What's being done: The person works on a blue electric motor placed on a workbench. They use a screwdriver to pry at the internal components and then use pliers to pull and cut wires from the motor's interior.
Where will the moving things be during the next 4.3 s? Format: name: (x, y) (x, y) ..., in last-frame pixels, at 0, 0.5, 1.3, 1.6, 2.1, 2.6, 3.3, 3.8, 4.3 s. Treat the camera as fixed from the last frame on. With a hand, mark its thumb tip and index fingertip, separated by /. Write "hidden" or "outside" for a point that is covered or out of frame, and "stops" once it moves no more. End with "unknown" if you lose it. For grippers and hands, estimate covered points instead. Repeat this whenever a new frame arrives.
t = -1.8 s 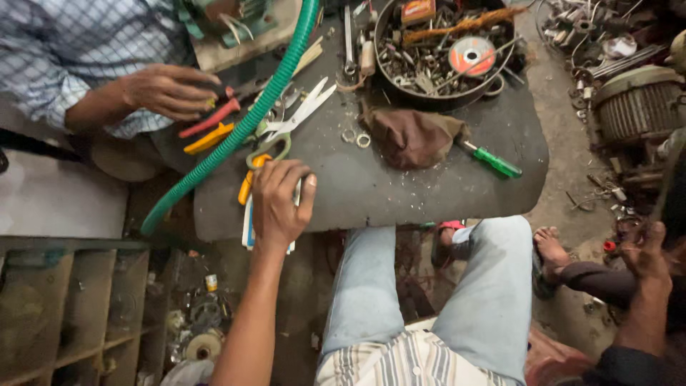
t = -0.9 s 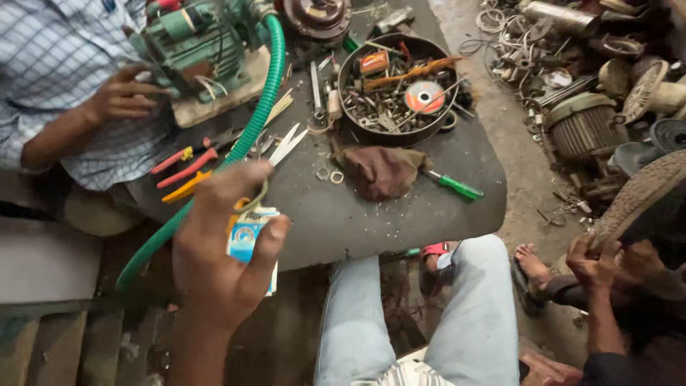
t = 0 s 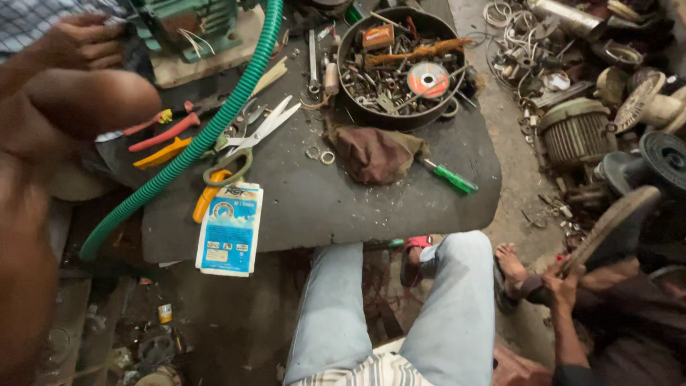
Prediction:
brown cloth rag: (375, 153) (375, 153) (375, 153) (375, 153) (375, 153) (375, 153) (356, 156) (391, 22) outside
left hand: (105, 34)/(140, 28) (122, 84)/(160, 87) outside/(142, 23) outside/(137, 25) outside/(120, 14) outside (359, 272)/(355, 251) (352, 250)/(351, 232) (402, 160)/(403, 138)
right hand: (599, 251)/(581, 234) (582, 252)/(571, 236) (577, 260)/(568, 243) (555, 261)/(557, 243) (580, 297)/(576, 298) (558, 262)/(567, 253) (379, 183)/(351, 151) (423, 51)/(419, 22) outside

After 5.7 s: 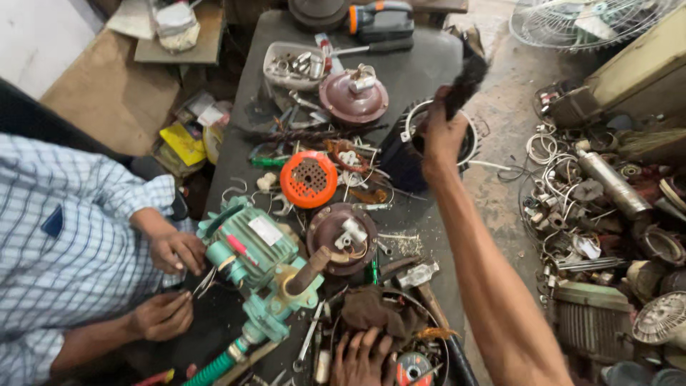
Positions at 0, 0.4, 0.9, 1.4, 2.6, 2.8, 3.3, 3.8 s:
blue finned motor housing: (423, 148) (420, 175) (456, 219) (531, 315) outside outside outside outside
bundle of dark copper wires: (467, 75) (498, 139) (559, 174) (672, 281) outside outside outside outside
left hand: (392, 356)/(386, 337) (397, 360)/(390, 344) (397, 356)/(390, 338) (395, 355)/(385, 331) outside outside outside outside
right hand: (439, 90)/(429, 114) (476, 129)/(467, 160) (515, 165)/(513, 196) (597, 256)/(601, 282) outside outside outside outside

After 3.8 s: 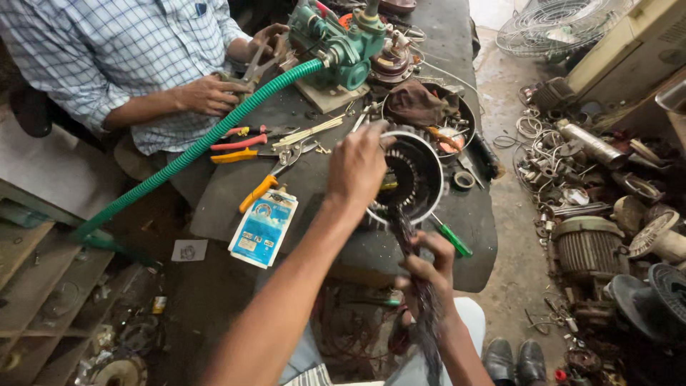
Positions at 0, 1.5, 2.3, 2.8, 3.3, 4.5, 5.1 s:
blue finned motor housing: (401, 180) (411, 214) (414, 166) (411, 167) (422, 193) (438, 178) (438, 178)
bundle of dark copper wires: (420, 284) (383, 326) (372, 259) (378, 259) (359, 270) (389, 273) (379, 233)
left hand: (379, 135)/(385, 119) (383, 230)/(390, 201) (400, 169)/(412, 148) (375, 157)/(393, 140) (440, 116)/(426, 137) (347, 126)/(352, 144) (390, 230)/(379, 212)
right hand: (397, 270)/(406, 262) (463, 264)/(452, 227) (456, 210)/(443, 193) (453, 199)/(440, 169) (399, 270)/(401, 260) outside/(260, 357) (430, 284)/(444, 269)

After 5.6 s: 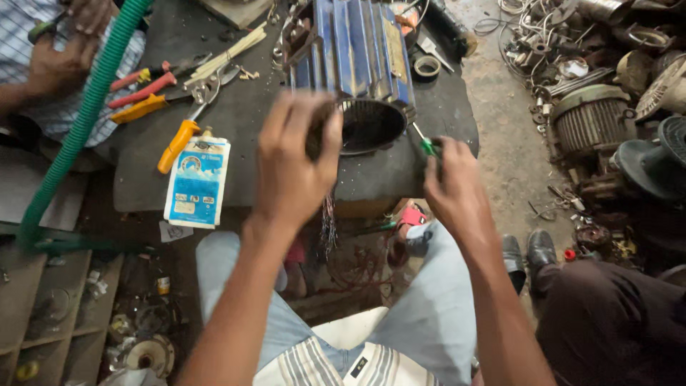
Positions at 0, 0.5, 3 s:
blue finned motor housing: (352, 71) (373, 86) hidden
green-handled screwdriver: (428, 146) (427, 237) (406, 236)
left hand: (333, 119)/(328, 105) (373, 38)/(365, 40) unknown
right hand: (433, 155)/(437, 135) (416, 238)/(425, 224) (396, 236)/(407, 214)

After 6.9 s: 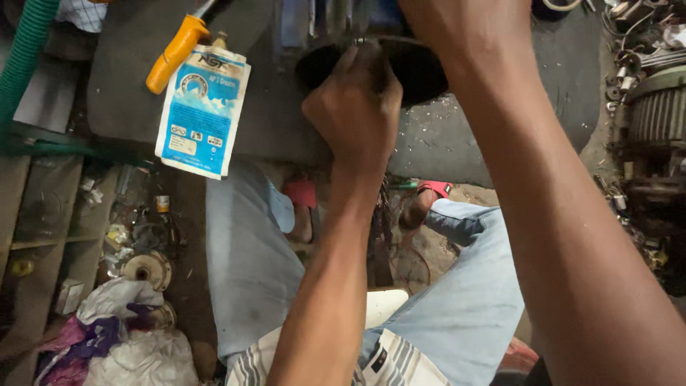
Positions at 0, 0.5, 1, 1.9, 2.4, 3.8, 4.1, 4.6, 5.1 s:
green-handled screwdriver: hidden (619, 3) (537, 130) (458, 171) stops
bundle of dark copper wires: (382, 231) (393, 187) (382, 202) (382, 183) (387, 182) (390, 178) (387, 175) (381, 176) (381, 185)
left hand: (384, 60)/(378, 50) (388, 104)/(380, 88) (374, 126)/(379, 109) (379, 177)/(365, 140) (377, 183)/(377, 155) (383, 180)/(377, 152) (364, 173)/(353, 154) (406, 239)/(396, 226) (369, 179)/(372, 159)

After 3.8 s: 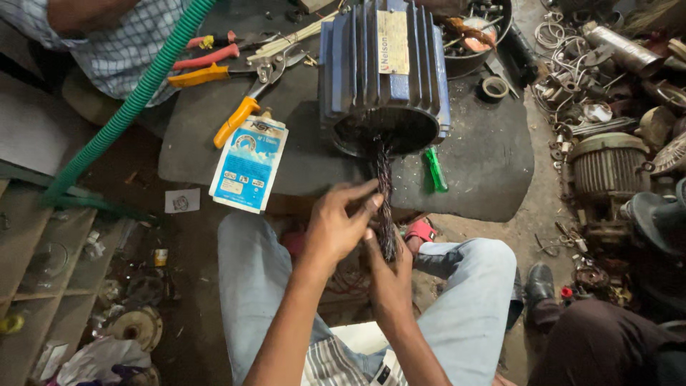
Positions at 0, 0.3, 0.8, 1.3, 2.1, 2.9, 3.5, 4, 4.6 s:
bundle of dark copper wires: (384, 198) (381, 198) (382, 187) (378, 203) (378, 198) (375, 185) (377, 198) (380, 190) (380, 197)
left hand: (381, 196)/(373, 180) (368, 189)/(358, 179) (405, 226)/(396, 220) (370, 197)/(370, 184) (367, 210)/(363, 209) (383, 203)/(361, 195) (354, 212)/(363, 210) (360, 229)/(357, 226) (345, 203)/(353, 200)
right hand: (368, 235)/(366, 223) (364, 245)/(374, 230) (390, 236)/(395, 195) (422, 200)/(422, 185) (359, 250)/(385, 228) (366, 264)/(372, 235) (389, 255)/(392, 239) (363, 244)/(367, 229) (372, 250)/(374, 241)

